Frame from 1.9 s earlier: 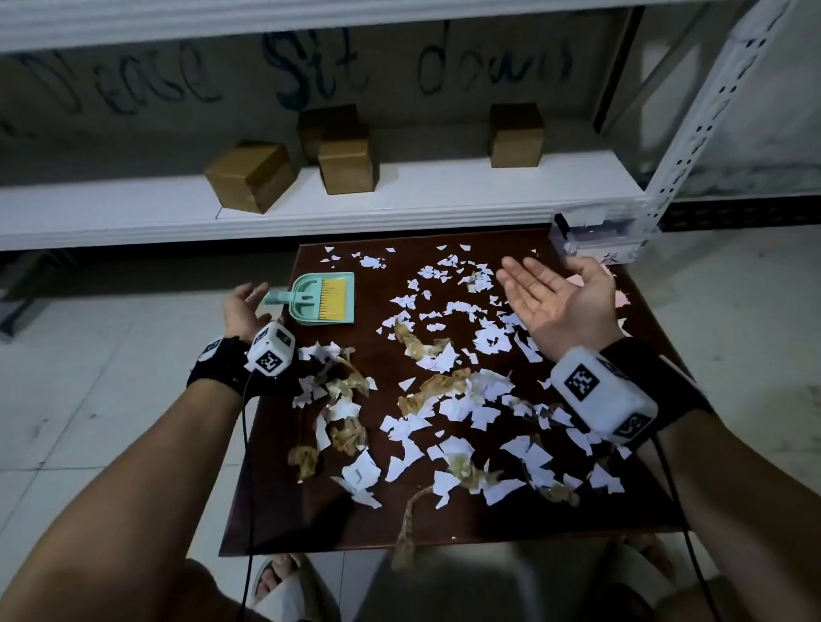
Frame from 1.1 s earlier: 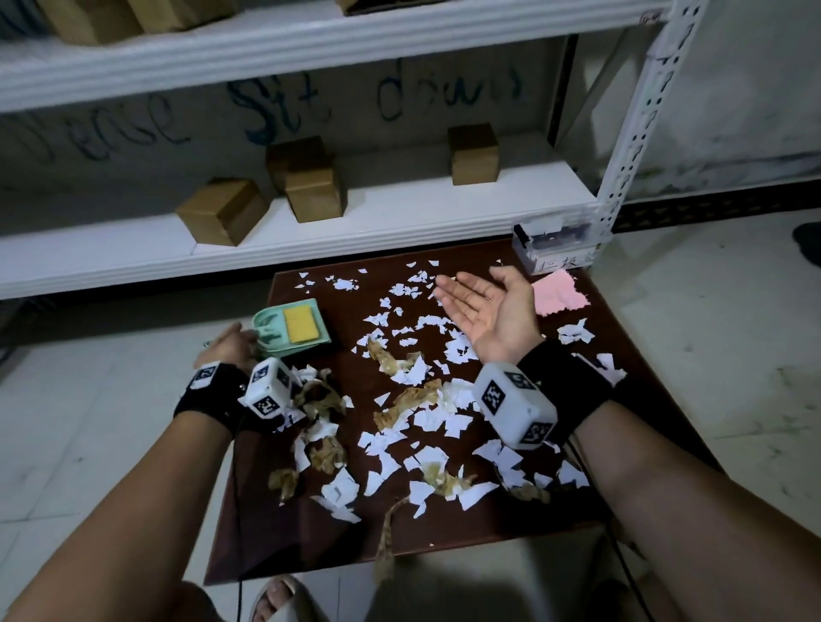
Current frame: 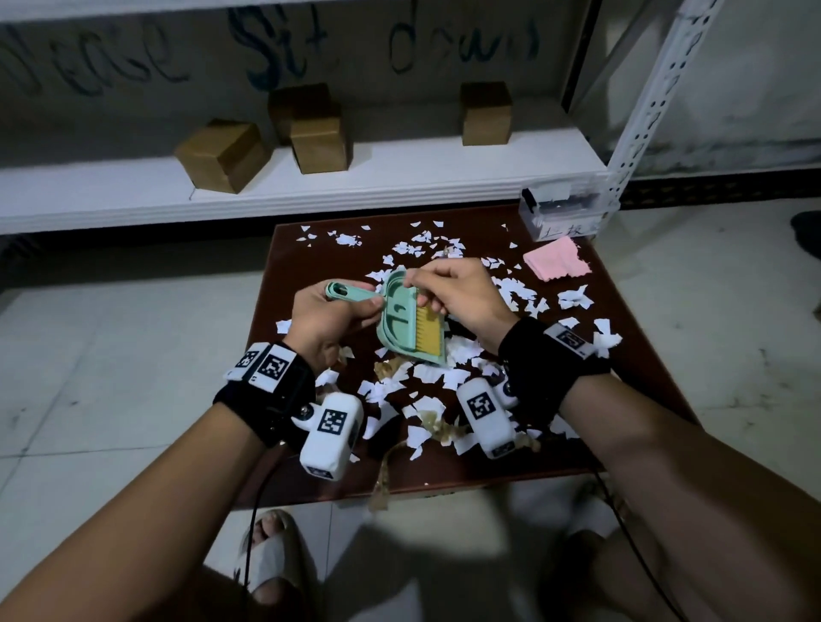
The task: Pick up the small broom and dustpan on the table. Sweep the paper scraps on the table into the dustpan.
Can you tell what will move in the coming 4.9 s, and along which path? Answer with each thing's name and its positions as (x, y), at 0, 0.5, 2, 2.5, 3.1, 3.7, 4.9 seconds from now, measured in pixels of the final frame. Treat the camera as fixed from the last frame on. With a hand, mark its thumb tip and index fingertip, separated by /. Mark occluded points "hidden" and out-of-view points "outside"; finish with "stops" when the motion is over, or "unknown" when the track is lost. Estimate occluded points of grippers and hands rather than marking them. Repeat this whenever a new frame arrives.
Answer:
mint green dustpan: (405, 323) (414, 333) (381, 309) (365, 306) (369, 312) (384, 317) (355, 306)
small green broom with yellow bristles: (416, 322) (429, 331) (458, 265) (518, 268) (518, 270) (473, 282) (485, 283)
left hand: (379, 307)/(373, 295) (385, 305)/(382, 300) (343, 295)/(341, 288) (330, 293)/(324, 287) (329, 300)/(321, 293) (329, 307)/(333, 307) (296, 290)/(300, 293)
right hand: (412, 281)/(410, 290) (403, 315)/(406, 300) (481, 238)/(465, 248) (521, 228)/(518, 243) (517, 252)/(524, 247) (473, 261)/(479, 272) (480, 254)/(490, 268)

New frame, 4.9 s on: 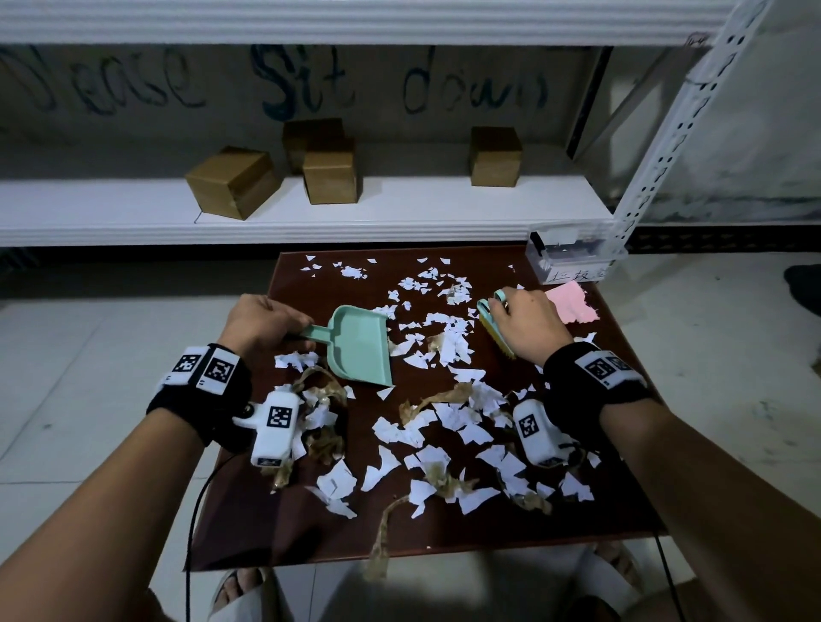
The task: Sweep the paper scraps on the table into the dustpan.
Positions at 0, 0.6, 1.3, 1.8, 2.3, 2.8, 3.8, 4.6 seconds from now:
mint green dustpan: (358, 344) (401, 347) (400, 330) (397, 319) (357, 342) (350, 347) (403, 349) (406, 318)
small green broom with yellow bristles: (493, 326) (450, 327) (482, 292) (476, 314) (506, 326) (502, 335) (436, 333) (504, 292)
left hand: (300, 327)/(304, 329) (349, 344)/(352, 346) (343, 329)/(349, 332) (334, 320)/(343, 321) (296, 335)/(302, 336) (297, 339)/(301, 339) (350, 348)/(354, 349) (338, 334)/(352, 332)
right hand: (492, 298)/(500, 312) (459, 300)/(466, 323) (515, 260)/(501, 273) (498, 279)/(488, 294) (517, 281)/(521, 298) (508, 286)/(512, 306) (446, 299)/(453, 325) (539, 229)/(528, 258)

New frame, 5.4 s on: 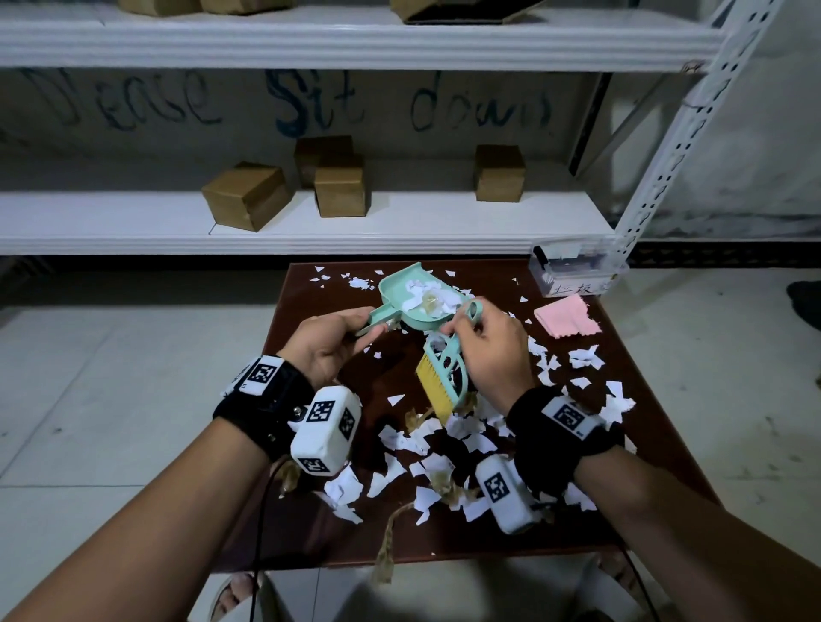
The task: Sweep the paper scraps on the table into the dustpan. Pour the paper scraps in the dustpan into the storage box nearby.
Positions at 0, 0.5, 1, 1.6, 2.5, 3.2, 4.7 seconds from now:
mint green dustpan: (417, 298) (442, 280) (456, 295) (497, 281) (557, 255) (563, 257) (490, 247)
small green broom with yellow bristles: (444, 373) (443, 383) (441, 397) (510, 380) (586, 318) (597, 337) (503, 355)
left hand: (364, 321)/(377, 318) (402, 320)/(412, 312) (442, 339)/(433, 323) (408, 302)/(410, 304) (381, 281)/(386, 287) (373, 285)/(376, 290) (425, 302)/(431, 309)
right hand: (459, 313)/(454, 330) (449, 310)/(427, 323) (442, 322)/(431, 324) (502, 313)/(519, 325) (570, 268)/(577, 274) (583, 258)/(584, 267) (500, 277)/(493, 291)

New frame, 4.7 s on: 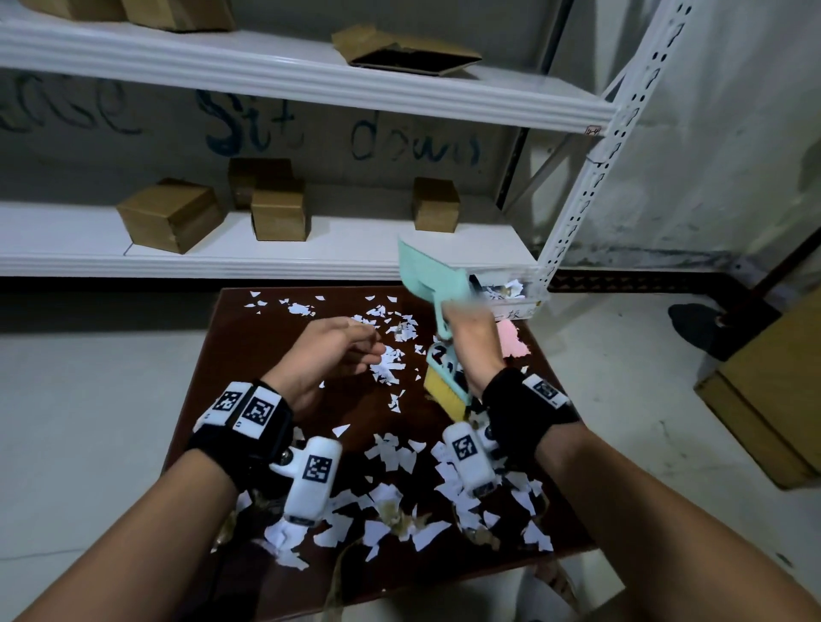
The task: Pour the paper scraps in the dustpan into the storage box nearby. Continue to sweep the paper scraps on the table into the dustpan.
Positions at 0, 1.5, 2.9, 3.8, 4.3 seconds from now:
mint green dustpan: (434, 278) (343, 304) (343, 400) (352, 403) (374, 408)
small green broom with yellow bristles: (448, 381) (489, 350) (486, 392) (482, 439) (436, 413)
left hand: (373, 332)/(378, 338) (313, 342)/(318, 344) (285, 391)/(291, 393) (297, 402)/(304, 384) (318, 409)/(327, 393)
right hand: (443, 307)/(437, 320) (507, 282)/(483, 293) (480, 347)/(488, 368) (458, 380)/(478, 391) (434, 367)/(452, 384)

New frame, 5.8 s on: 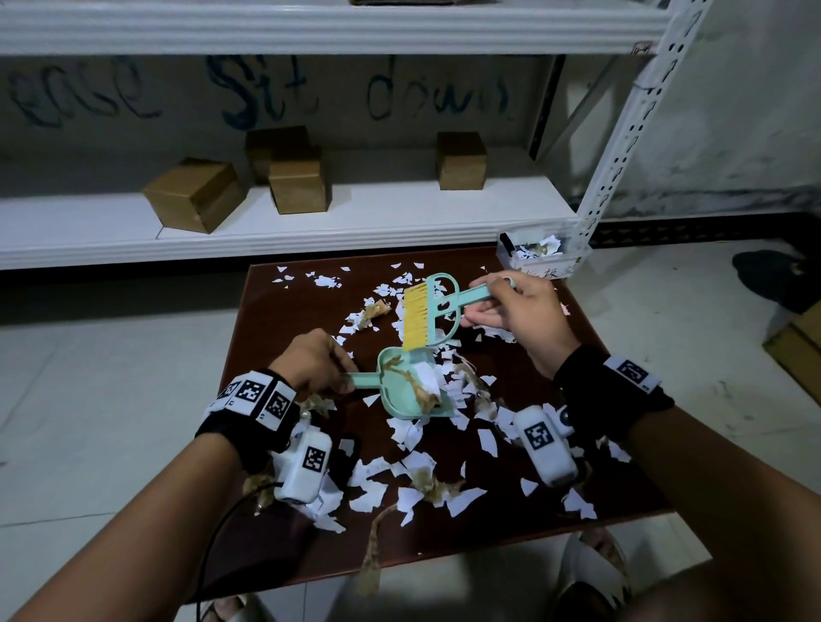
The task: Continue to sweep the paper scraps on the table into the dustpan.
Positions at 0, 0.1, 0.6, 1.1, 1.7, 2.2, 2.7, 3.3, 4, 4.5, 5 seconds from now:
mint green dustpan: (409, 382) (409, 381) (411, 381) (414, 384) (425, 376) (413, 326) (412, 298) (430, 286) (446, 282) (455, 284) (481, 273)
small green broom with yellow bristles: (432, 310) (434, 304) (504, 373) (446, 358) (472, 314) (498, 319) (468, 371) (413, 397) (407, 391) (431, 406) (460, 381)
left hand: (348, 393)/(355, 380) (348, 393)/(354, 381) (351, 391)/(359, 378) (354, 401)/(363, 383) (359, 387)/(368, 370) (354, 349)/(354, 332) (361, 330)/(357, 316) (386, 324)/(378, 309) (428, 336)/(414, 315) (451, 357)/(433, 323) (441, 343)/(422, 316)
right hand: (495, 284)/(476, 290) (498, 278)/(479, 285) (483, 326)/(496, 342) (463, 309)/(464, 332) (525, 263)/(509, 280) (555, 248)/(536, 273) (491, 285)/(485, 320) (421, 320)/(429, 350) (431, 312)/(432, 336) (441, 317)/(460, 344) (475, 306)/(490, 325)

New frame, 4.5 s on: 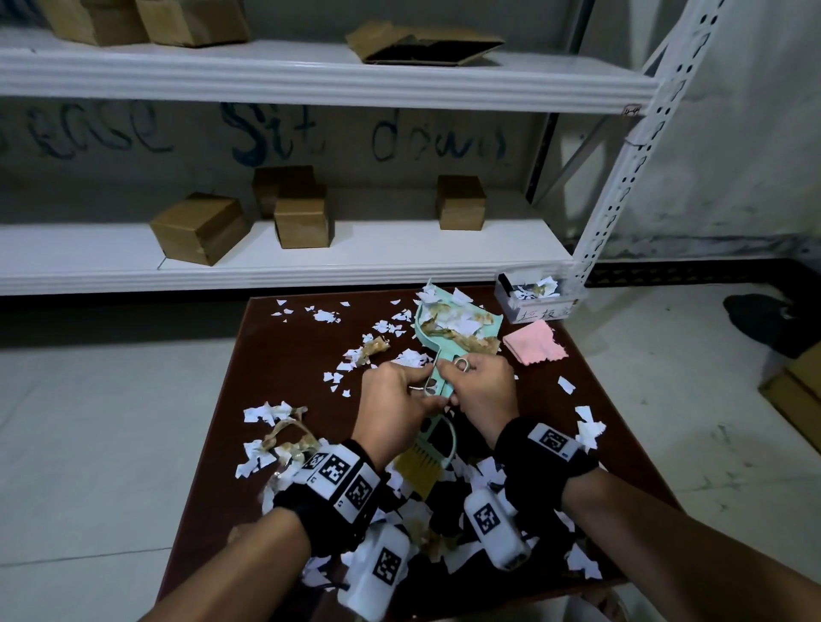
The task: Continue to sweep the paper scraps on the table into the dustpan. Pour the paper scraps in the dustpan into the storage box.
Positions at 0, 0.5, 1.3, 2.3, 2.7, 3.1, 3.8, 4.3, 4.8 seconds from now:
mint green dustpan: (455, 326) (481, 315) (508, 310) (480, 315) (531, 306) (558, 290) (555, 300) (553, 297) (543, 294)
small green broom with yellow bristles: (430, 451) (459, 425) (469, 372) (423, 384) (408, 374) (400, 373) (400, 369) (402, 366) (399, 362)
left hand: (451, 402)/(433, 366) (441, 386)/(422, 357) (423, 386)/(418, 396) (406, 394)/(420, 397) (394, 399)/(395, 398) (383, 394)/(382, 396) (384, 388)/(383, 390) (385, 386)/(392, 383) (383, 378)/(388, 380)
right hand: (441, 360)/(460, 387) (475, 348)/(490, 367) (506, 341)/(515, 355) (475, 350)/(477, 366) (523, 340)/(527, 347) (557, 324)/(563, 328) (567, 318)/(568, 316) (573, 309)/(574, 302) (573, 299)/(573, 303)

